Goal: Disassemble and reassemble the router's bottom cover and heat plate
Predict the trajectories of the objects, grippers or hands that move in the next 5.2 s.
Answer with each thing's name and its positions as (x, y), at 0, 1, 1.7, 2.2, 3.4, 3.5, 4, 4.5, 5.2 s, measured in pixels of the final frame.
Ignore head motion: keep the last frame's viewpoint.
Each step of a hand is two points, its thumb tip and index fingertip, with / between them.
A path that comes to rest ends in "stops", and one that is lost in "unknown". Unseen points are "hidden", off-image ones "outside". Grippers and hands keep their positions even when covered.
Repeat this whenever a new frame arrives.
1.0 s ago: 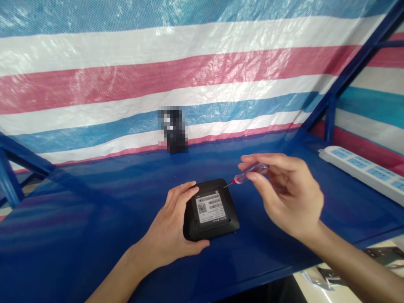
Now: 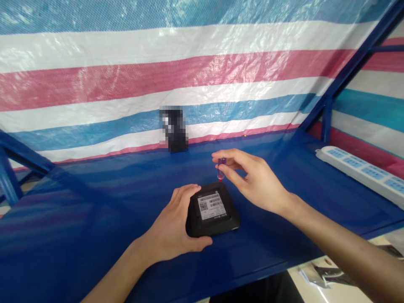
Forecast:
red-collared screwdriver: (221, 170) (222, 170) (244, 193) (250, 200) (260, 193) (260, 187) (245, 175) (240, 181) (240, 188)
small silver screw: hidden hidden hidden hidden (226, 189) (230, 189) (222, 184) (216, 186) (214, 189)
right hand: (220, 166)/(211, 158) (217, 167)/(214, 160) (247, 202)/(248, 198) (260, 215)/(260, 209) (267, 204)/(279, 192) (265, 196)/(279, 181) (254, 174)/(263, 162) (246, 184)/(252, 173) (247, 193)/(250, 185)

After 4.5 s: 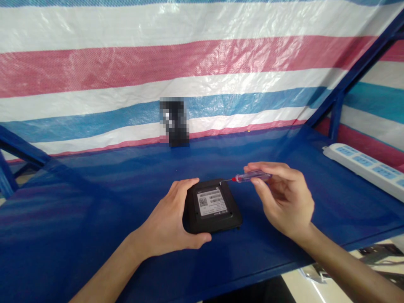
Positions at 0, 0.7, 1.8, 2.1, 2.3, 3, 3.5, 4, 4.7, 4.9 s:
red-collared screwdriver: (245, 178) (243, 185) (258, 188) stops
teal-collared screwdriver: hidden hidden (259, 171) (260, 159) (253, 168) (250, 172) (249, 169) (255, 176) stops
black router bottom cover with label and heat plate: (212, 204) (212, 203) (206, 200) (205, 200) (206, 200) (205, 202) stops
black router body with green circuit board: (212, 210) (212, 210) (206, 207) stops
small silver screw: (220, 183) (218, 186) (215, 183) (215, 183) (215, 183) (215, 183) (227, 188) (225, 187) (228, 191) (228, 191)
left hand: (200, 230)/(199, 181) (200, 231)/(199, 181) (194, 225)/(196, 179) (191, 225)/(194, 179) (192, 225)/(194, 180) (191, 228)/(193, 181) stops
right hand: (252, 181)/(260, 169) (252, 190)/(257, 183) (261, 172)/(259, 172) (269, 147)/(273, 141) (259, 159)/(263, 150) (258, 171)/(260, 161) (257, 168)/(256, 158) (267, 177)/(272, 172) stops

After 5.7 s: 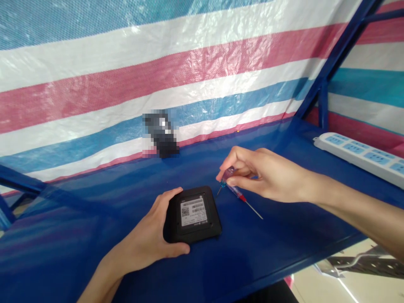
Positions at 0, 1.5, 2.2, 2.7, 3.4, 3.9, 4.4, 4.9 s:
teal-collared screwdriver: (223, 183) (237, 203) (251, 192) (240, 189) (240, 189) (240, 189) (246, 187) (253, 177)
small silver screw: (218, 194) (202, 180) stops
left hand: (187, 241)/(182, 190) (188, 250)/(186, 193) (184, 251)/(184, 190) (184, 250)/(184, 190) (187, 257)/(184, 191) (187, 256)/(182, 189) (187, 251)/(182, 190) (186, 251)/(183, 191)
right hand: (226, 182)/(225, 174) (246, 203)/(241, 203) (260, 195)/(258, 193) (230, 213)/(223, 182) (220, 242)/(201, 185) (243, 197)/(244, 180) (255, 193)/(260, 183) (262, 184)/(264, 183)

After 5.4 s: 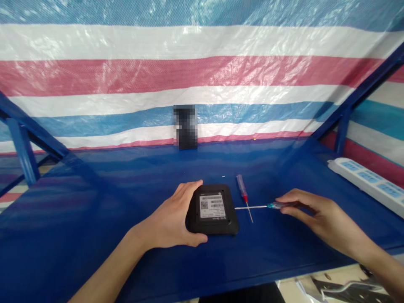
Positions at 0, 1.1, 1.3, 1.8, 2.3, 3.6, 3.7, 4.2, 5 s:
teal-collared screwdriver: (267, 206) (258, 201) (257, 201) (279, 191) (275, 194) stops
right hand: (280, 208)/(276, 205) (275, 201)/(261, 200) (276, 201)/(262, 198) (283, 196)/(285, 191) (237, 238)/(220, 179) (229, 240)/(214, 178) (228, 238)/(213, 178) (228, 236)/(218, 184) (226, 218)/(221, 179)

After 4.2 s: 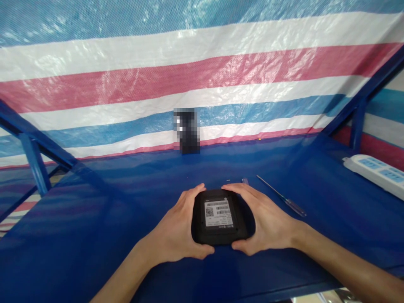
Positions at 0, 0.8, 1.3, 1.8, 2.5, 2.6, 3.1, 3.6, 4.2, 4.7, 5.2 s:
black router bottom cover with label and heat plate: (218, 215) (217, 214) (217, 214) (217, 214) (216, 213) (216, 212) (215, 214) (214, 213) (221, 175) (237, 166) (244, 158)
left hand: (204, 249)/(203, 190) (209, 250)/(203, 187) (208, 248)/(205, 188) (202, 242)/(201, 187) (208, 240)/(200, 188) (209, 240)/(202, 189) (203, 241)/(200, 193) (201, 240)/(196, 194) (209, 194)/(212, 158) (225, 182)/(235, 149) (228, 219)/(222, 163)
right hand: (235, 246)/(222, 189) (232, 227)/(225, 184) (236, 248)/(215, 192) (233, 246)/(216, 185) (236, 243)/(220, 182) (236, 244)/(219, 181) (236, 247)/(218, 184) (230, 251)/(209, 185) (230, 195)/(215, 151) (248, 150)/(241, 147) (258, 146)/(256, 147)

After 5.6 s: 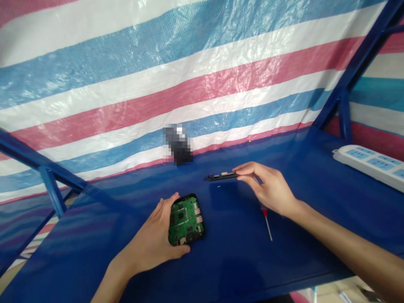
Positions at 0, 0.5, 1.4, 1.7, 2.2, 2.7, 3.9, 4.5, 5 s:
red-collared screwdriver: (265, 214) (265, 214) (265, 214) (265, 214) (265, 214) (264, 209) (244, 196) (238, 205) (233, 213)
black router bottom cover with label and heat plate: (223, 177) (220, 184) (209, 198) (213, 201) (217, 226) (220, 227) (228, 224) stops
black router body with green circuit board: (186, 221) (159, 218) stops
left hand: (182, 242)/(183, 195) (202, 219)/(189, 173) (198, 218)/(191, 175) (200, 221)/(196, 179) (208, 261)/(207, 204) (215, 259)/(209, 207) (228, 251)/(217, 204) (229, 251)/(215, 204) (221, 249)/(216, 199)
right hand: (239, 175)/(238, 178) (239, 193)/(230, 198) (225, 219)/(215, 164) (229, 221)/(220, 169) (236, 256)/(215, 192) (247, 178)/(258, 181) (247, 186)/(251, 171) (242, 195)/(242, 183) (240, 208)/(239, 200)

